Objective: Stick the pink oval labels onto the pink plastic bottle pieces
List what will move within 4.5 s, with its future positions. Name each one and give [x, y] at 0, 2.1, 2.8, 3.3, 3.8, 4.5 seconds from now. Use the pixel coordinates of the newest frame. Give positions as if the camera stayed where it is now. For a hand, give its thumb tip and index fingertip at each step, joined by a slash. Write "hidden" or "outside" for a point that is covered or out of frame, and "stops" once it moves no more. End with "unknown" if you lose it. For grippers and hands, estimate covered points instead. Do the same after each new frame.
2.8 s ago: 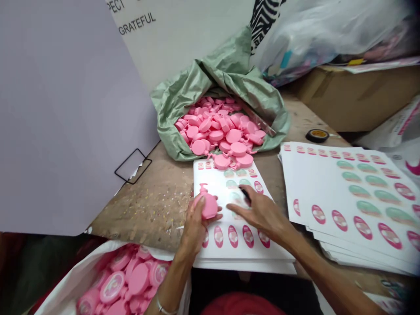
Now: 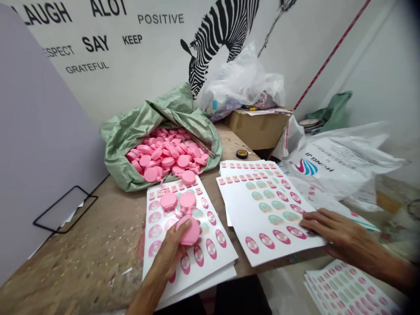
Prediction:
partly used sticker sheet: [270, 213] [254, 198] stops
pink plastic bottle piece: [188, 231] [177, 231] [147, 238] [154, 229] [154, 229] [160, 232]
small black tweezers: hidden hidden [182, 226] [184, 231] [182, 234] [176, 222]
pink oval label: hidden hidden [172, 240] [172, 240] [169, 242] [158, 232]
left hand: [193, 220]/[193, 219] [183, 219]/[184, 216] [149, 229]/[154, 226] [156, 221]/[161, 220] [156, 220]/[160, 218] [146, 222]/[164, 218]

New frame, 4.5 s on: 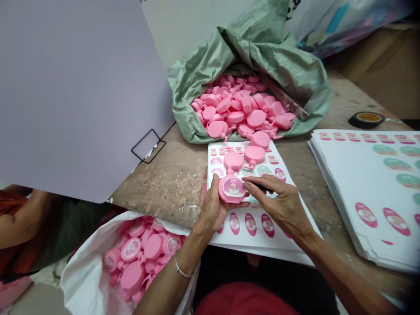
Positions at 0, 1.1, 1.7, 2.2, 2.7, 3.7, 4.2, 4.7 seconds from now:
pink plastic bottle piece: [232, 188] [231, 188] [229, 190] [178, 170] [171, 167] stops
pink plastic bottle piece: [234, 161] [234, 161] [234, 161] [232, 159] [213, 170] [214, 177] [227, 182] [227, 183]
small black tweezers: [256, 185] [253, 184] [259, 172] [238, 158] [230, 171] [231, 199] [251, 179] [249, 180]
pink oval label: [233, 187] [231, 186] [229, 188] [196, 175] [171, 166] stops
pink oval label: hidden hidden hidden [219, 199] [219, 199] [217, 200] [228, 181] [226, 183]
left hand: [217, 174]/[234, 175] [216, 174]/[235, 174] [242, 194]/[237, 181] [177, 166]/[177, 166] [210, 160]/[219, 158] [221, 172]/[218, 168] [212, 164]/[233, 170] [212, 166]/[232, 169]
right hand: [246, 185]/[242, 180] [242, 185]/[241, 181] [236, 185]/[253, 158] [229, 166]/[242, 157] [219, 172]/[226, 184] [224, 200]/[230, 201] [240, 180]/[236, 174] [239, 182]/[235, 177]

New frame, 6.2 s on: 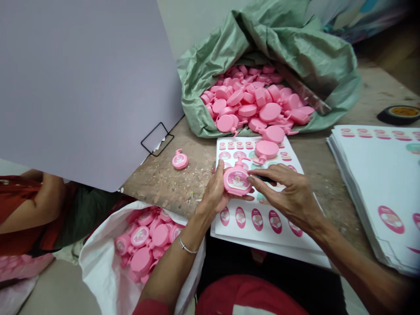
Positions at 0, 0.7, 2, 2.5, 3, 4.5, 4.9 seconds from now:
pink plastic bottle piece: [237, 180] [238, 180] [240, 182] [240, 181] [235, 189] [190, 166] [190, 166]
pink plastic bottle piece: [266, 150] [266, 150] [266, 150] [266, 150] [266, 150] [226, 170] [225, 170]
small black tweezers: [262, 179] [263, 179] [268, 180] [267, 179] [263, 163] [253, 177] [259, 175]
pink oval label: [238, 179] [238, 179] [240, 180] [240, 180] [235, 187] [190, 165] [190, 165]
left hand: [223, 161]/[245, 167] [223, 161]/[246, 167] [226, 161]/[250, 167] [225, 158]/[250, 166] [245, 192]/[243, 180] [231, 161]/[229, 159] [229, 160]/[228, 160]
right hand: [250, 179]/[248, 174] [251, 179]/[248, 174] [252, 181]/[251, 175] [253, 179]/[251, 174] [250, 173]/[265, 149] [248, 176]/[253, 177] [255, 175]/[257, 178]

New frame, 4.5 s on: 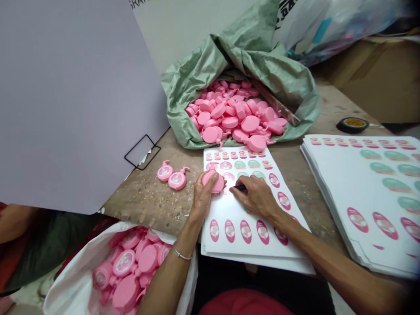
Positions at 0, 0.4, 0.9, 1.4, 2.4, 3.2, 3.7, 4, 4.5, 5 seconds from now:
pink plastic bottle piece: [213, 182] [213, 182] [213, 182] [213, 183] [223, 188] [223, 187] [223, 188] [223, 187] [221, 192] [183, 185]
small black tweezers: [240, 187] [245, 185] [243, 186] [242, 186] [247, 183] [244, 182] [243, 184] [241, 181] [242, 163] [263, 142]
pink oval label: [229, 190] [229, 190] [229, 190] [230, 189] [227, 187] [223, 187] [223, 187] [222, 184] [221, 191] [195, 188]
left hand: [217, 174]/[215, 171] [215, 173]/[215, 172] [215, 174]/[215, 172] [215, 173]/[215, 172] [205, 172]/[224, 172] [204, 173]/[224, 173] [203, 172]/[224, 173] [225, 179]/[227, 174] [232, 199]/[226, 183] [195, 185]/[193, 178]
right hand: [235, 187]/[240, 188] [241, 186]/[244, 188] [242, 185]/[242, 188] [236, 185]/[242, 185] [233, 185]/[230, 180] [231, 186]/[228, 180] [230, 185]/[229, 179] [230, 183]/[231, 176] [230, 177]/[240, 155] [247, 151]/[260, 144]

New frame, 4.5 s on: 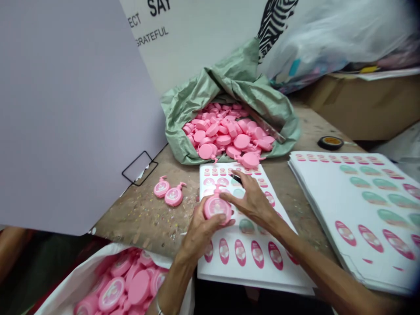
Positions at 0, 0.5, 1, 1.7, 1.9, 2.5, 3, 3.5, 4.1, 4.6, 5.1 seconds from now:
pink plastic bottle piece: [217, 208] [180, 201] [173, 203] stops
pink plastic bottle piece: [250, 160] [248, 160] [198, 198] [211, 191] [211, 191] [211, 191] [216, 196] [222, 200] stops
small black tweezers: [236, 179] [255, 159] [236, 210] [228, 204] [230, 205] [227, 204] [242, 190] [242, 196] [240, 196] [240, 196] [247, 183]
pink oval label: [217, 207] [192, 204] [173, 202] stops
pink oval label: hidden [212, 210] [212, 210] [212, 210] [212, 210] [212, 207] [222, 195] [222, 201] stops
left hand: [228, 215]/[222, 198] [192, 202]/[191, 194] [190, 191]/[200, 190] [214, 183]/[215, 184] [214, 183]/[215, 184] [213, 182]/[214, 183] [205, 181]/[220, 182] [207, 184]/[226, 185] [206, 183]/[226, 186] [204, 183]/[226, 185] [227, 202]/[225, 187]
right hand: [225, 193]/[234, 171] [241, 167]/[252, 160] [229, 210]/[233, 195] [227, 205]/[227, 207] [226, 205]/[227, 206] [220, 206]/[225, 205] [232, 191]/[230, 187] [232, 196]/[230, 191] [231, 196]/[229, 192] [230, 196]/[228, 190] [243, 187]/[245, 174]

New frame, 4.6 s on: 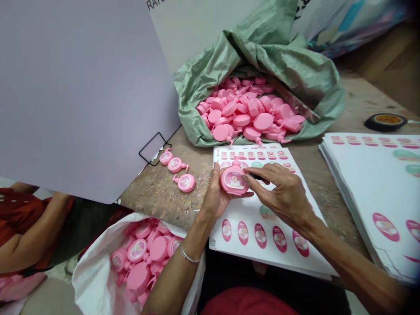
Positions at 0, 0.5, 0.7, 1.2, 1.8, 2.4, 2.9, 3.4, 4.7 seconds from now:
pink plastic bottle piece: [235, 180] [237, 180] [244, 182] [191, 170] stops
pink plastic bottle piece: [274, 135] [274, 135] [274, 135] [272, 132] [228, 185] [231, 180] [230, 181] hidden [232, 181]
small black tweezers: [257, 177] [266, 164] [258, 159] [260, 161] [261, 164] [262, 174] [257, 173] [260, 173] [252, 177]
pink oval label: [235, 179] [237, 179] [245, 179] [191, 169] stops
pink oval label: hidden hidden hidden [245, 176] [245, 176] [245, 176] [245, 175] [241, 173] [232, 177]
left hand: [218, 163]/[242, 165] [242, 182]/[240, 168] [254, 194]/[248, 172] [199, 170]/[192, 162] [240, 178]/[238, 177] [237, 174]/[234, 172] [236, 173]/[233, 172] unknown
right hand: [246, 177]/[243, 171] [260, 168]/[264, 155] [240, 176]/[256, 146] [258, 139]/[262, 142] [251, 167]/[246, 162] [255, 174]/[257, 177] [252, 173]/[257, 174] [251, 172]/[250, 169] [243, 178]/[241, 172]

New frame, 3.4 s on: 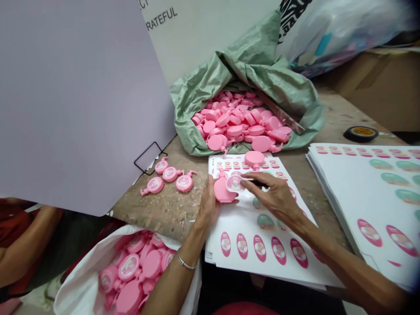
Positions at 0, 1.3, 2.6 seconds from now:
pink plastic bottle piece: hidden [227, 191] [198, 183]
pink plastic bottle piece: [255, 158] [255, 158] [227, 207]
small black tweezers: [253, 182] [246, 186] [251, 187]
pink oval label: [235, 183] [227, 187] [198, 181]
right hand: [244, 181]/[243, 178] [237, 187]/[235, 182] [247, 195]/[240, 188]

